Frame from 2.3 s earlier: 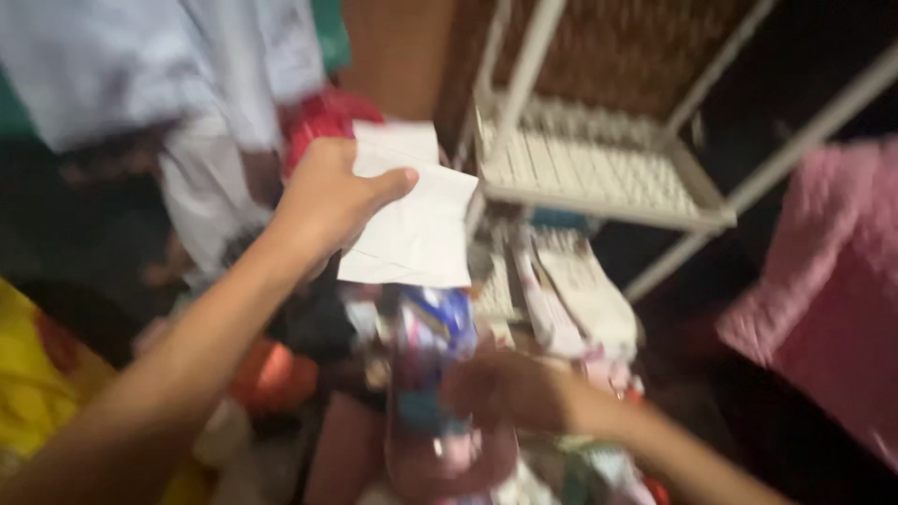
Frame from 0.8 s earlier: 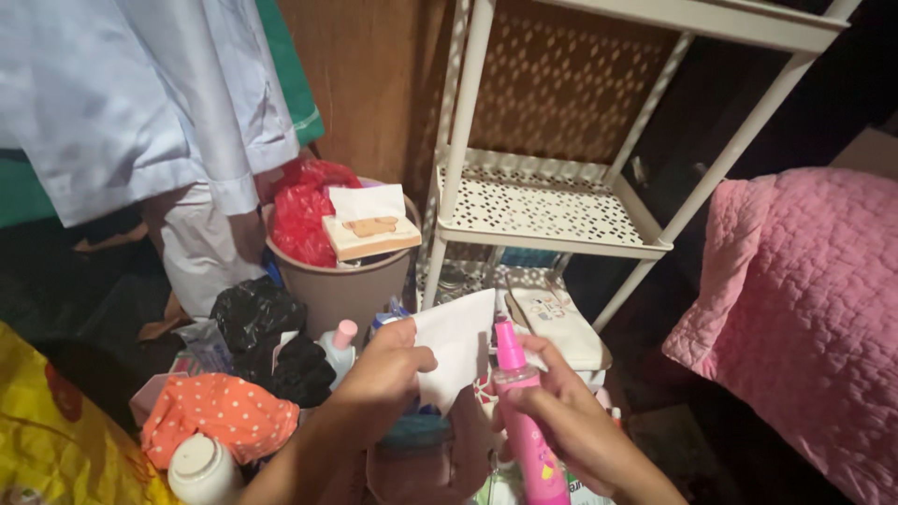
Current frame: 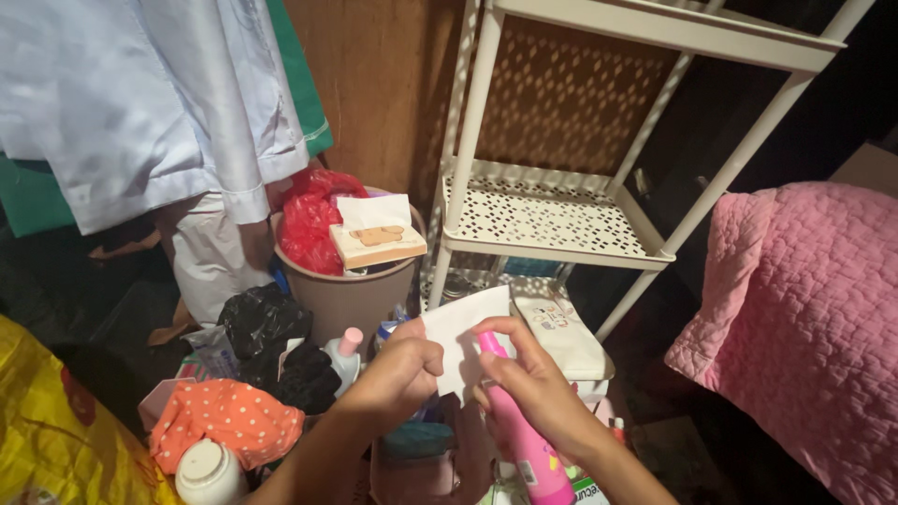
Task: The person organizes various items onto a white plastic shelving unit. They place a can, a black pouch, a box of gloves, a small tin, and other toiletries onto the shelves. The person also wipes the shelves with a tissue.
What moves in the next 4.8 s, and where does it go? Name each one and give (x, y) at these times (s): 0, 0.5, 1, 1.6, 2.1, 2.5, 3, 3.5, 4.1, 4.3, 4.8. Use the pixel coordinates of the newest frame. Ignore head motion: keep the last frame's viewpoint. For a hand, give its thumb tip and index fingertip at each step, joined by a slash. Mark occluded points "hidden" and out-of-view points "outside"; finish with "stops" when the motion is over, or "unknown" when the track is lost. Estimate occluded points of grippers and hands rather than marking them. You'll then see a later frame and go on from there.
white tissue: (463, 331) (466, 345) (524, 294) (503, 244) (490, 240) (481, 209) (587, 228) (587, 249) (505, 218) (473, 221) (459, 210)
pink spray bottle: (523, 425) (541, 412) hidden hidden hidden hidden hidden hidden hidden hidden hidden
left hand: (436, 370)/(457, 341) (431, 380)/(438, 366) (488, 295)/(517, 270) (467, 145)/(463, 130) (478, 164)/(491, 176) (445, 196)/(437, 196) (442, 205)/(439, 210) (445, 183)/(439, 178) (445, 170)/(456, 177) (453, 174)/(453, 168) (455, 180)/(447, 170)
right hand: (485, 355)/(473, 335) (520, 355)/(519, 340) (569, 273)/(542, 278) (518, 256)/(492, 250) (495, 253)/(461, 237) (463, 206)/(456, 209) (574, 226)/(571, 229) (555, 239)/(568, 250) (523, 234)/(521, 237) (482, 234)/(464, 225) (462, 233)/(458, 233)

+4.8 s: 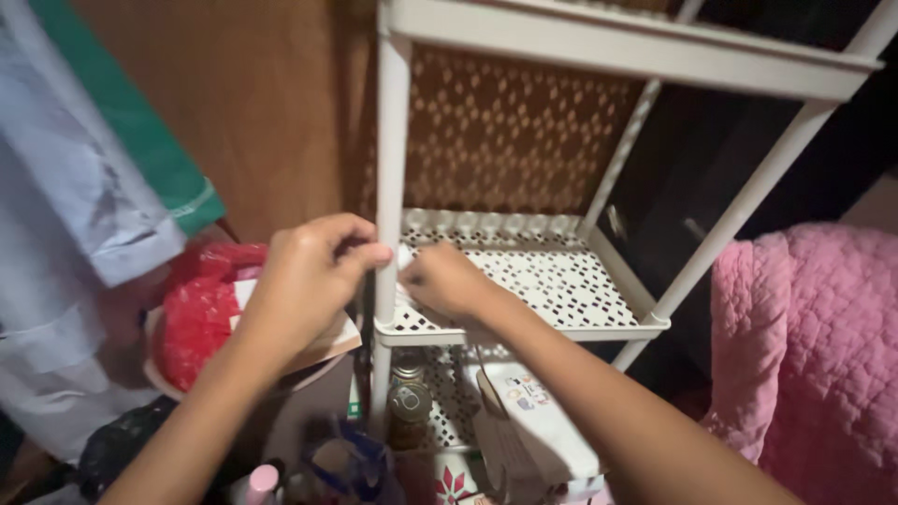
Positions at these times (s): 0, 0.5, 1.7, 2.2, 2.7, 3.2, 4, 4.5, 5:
white tissue: (406, 261) (411, 177) (683, 268) (694, 235) (751, 182) (635, 325) (404, 324) (586, 305) hidden
left hand: (383, 252)/(373, 237) (433, 94)/(411, 88) (464, 166)/(473, 84) (512, 209)/(574, 117) (527, 209)/(587, 124) (504, 219)/(582, 120) (398, 210)/(387, 198) (358, 234)/(369, 233) (381, 259)/(379, 263)
right hand: (412, 290)/(408, 289) (422, 195)/(423, 184) (696, 286)/(696, 265) (694, 250)/(719, 234) (744, 188)/(745, 172) (631, 339)/(633, 329) (433, 331)/(419, 313) (591, 310)/(582, 299) (413, 257)/(399, 243)

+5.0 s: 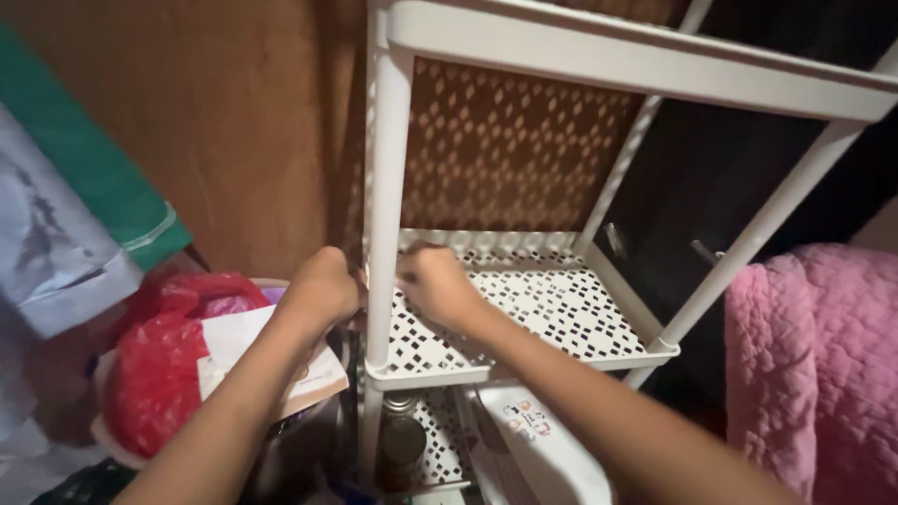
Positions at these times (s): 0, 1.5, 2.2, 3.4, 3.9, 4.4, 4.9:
white tissue: hidden (664, 84) (418, 113) hidden hidden outside (516, 16)
black hair clip: hidden (493, 171) (493, 171) (472, 435) hidden hidden hidden
left hand: (368, 293)/(365, 297) (302, 112)/(306, 99) (379, 119)/(371, 128) (364, 450)/(382, 449) outside (166, 178)/(200, 126) outside
right hand: (402, 286)/(386, 271) (649, 92)/(638, 86) (433, 113)/(419, 103) (522, 458)/(527, 459) outside (605, 274)/(580, 245) (543, 11)/outside

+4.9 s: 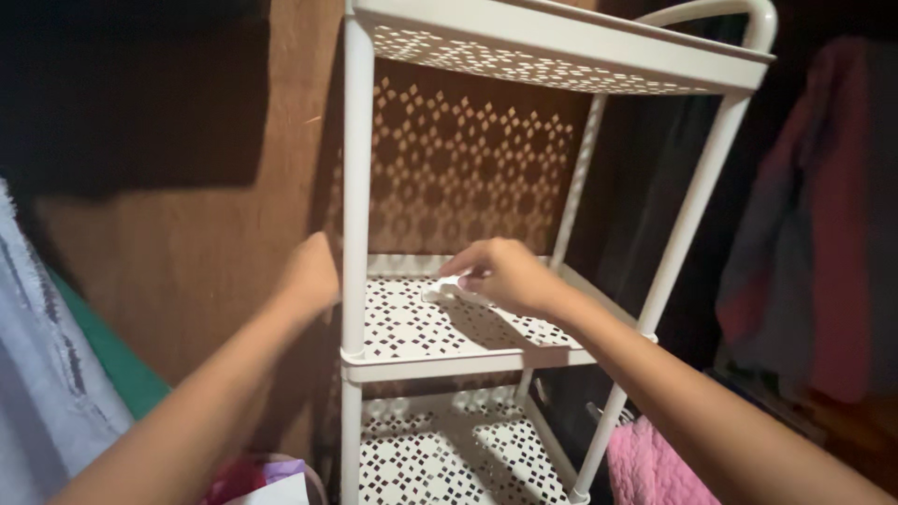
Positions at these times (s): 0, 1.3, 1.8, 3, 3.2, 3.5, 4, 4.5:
white tissue: (446, 289) (535, 271) (624, 336) (496, 306) (467, 299) hidden hidden hidden
small pink clip: hidden hidden hidden (377, 353) (377, 353) (415, 320) hidden hidden
left hand: (349, 259)/(344, 263) (360, 256)/(366, 271) (372, 275)/(365, 274) (352, 258)/(361, 278) (357, 257)/(367, 279) (349, 261)/(358, 263) (375, 415)/(390, 404) outside
right hand: (463, 284)/(449, 273) (553, 275)/(542, 272) (608, 318)/(612, 325) (432, 317)/(424, 311) (406, 375)/(389, 359) (419, 333)/(406, 331) outside outside

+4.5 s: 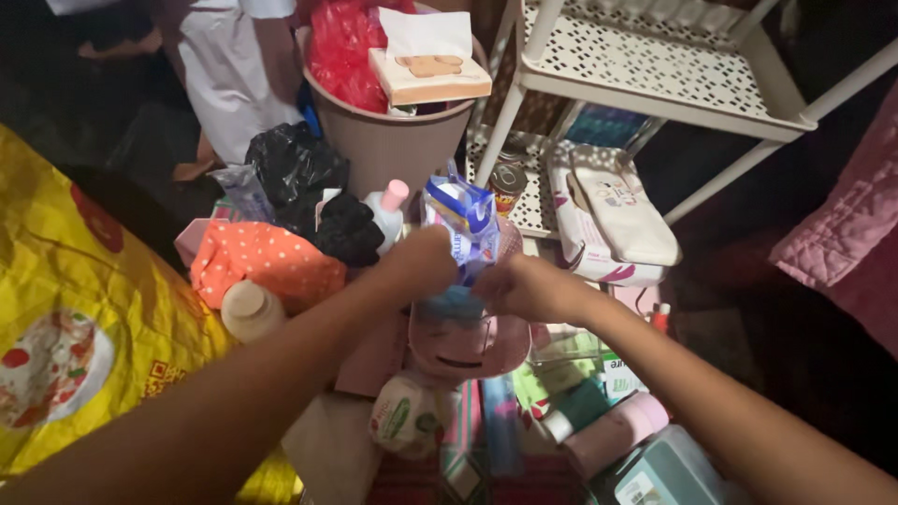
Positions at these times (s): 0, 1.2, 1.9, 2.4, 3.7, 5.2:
left hand: (464, 256)/(461, 255) outside outside unknown
right hand: (491, 310)/(474, 298) outside outside outside unknown

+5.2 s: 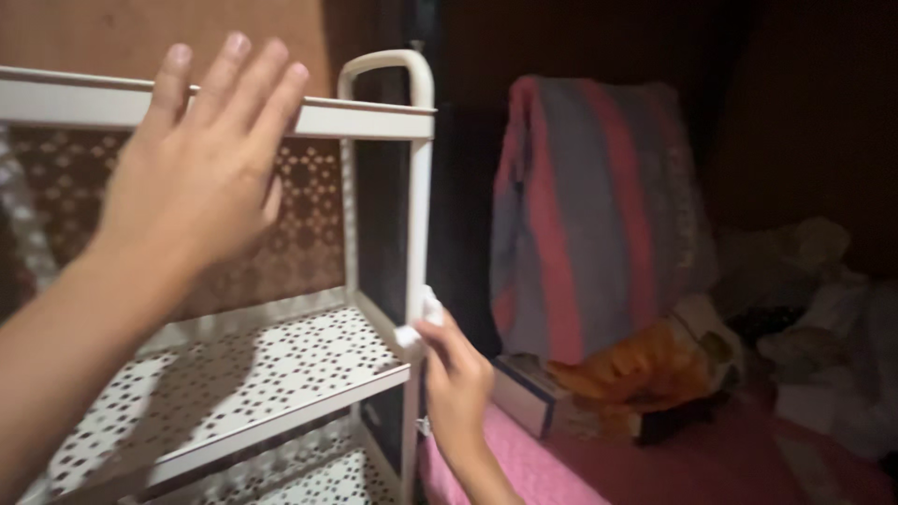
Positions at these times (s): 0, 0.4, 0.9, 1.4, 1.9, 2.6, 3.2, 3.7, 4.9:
white tissue: (422, 317) (255, 407) (264, 445) (180, 398) (145, 362) (402, 342) hidden hidden hidden
left hand: (265, 157)/(279, 58) (23, 171)/outside outside (59, 334)/(100, 346) (108, 358)/(127, 361) (111, 378)/(107, 368) (95, 379)/(92, 397) (77, 375)/(92, 378) (75, 365)/(82, 376)
right hand: (431, 345)/(422, 324) (252, 455)/(226, 438) (299, 458)/(272, 422) (197, 387)/(165, 380) (153, 359)/(138, 349) (385, 334)/(387, 329) (264, 303)/(236, 273) (121, 367)/(114, 365) (360, 328)/(360, 324)

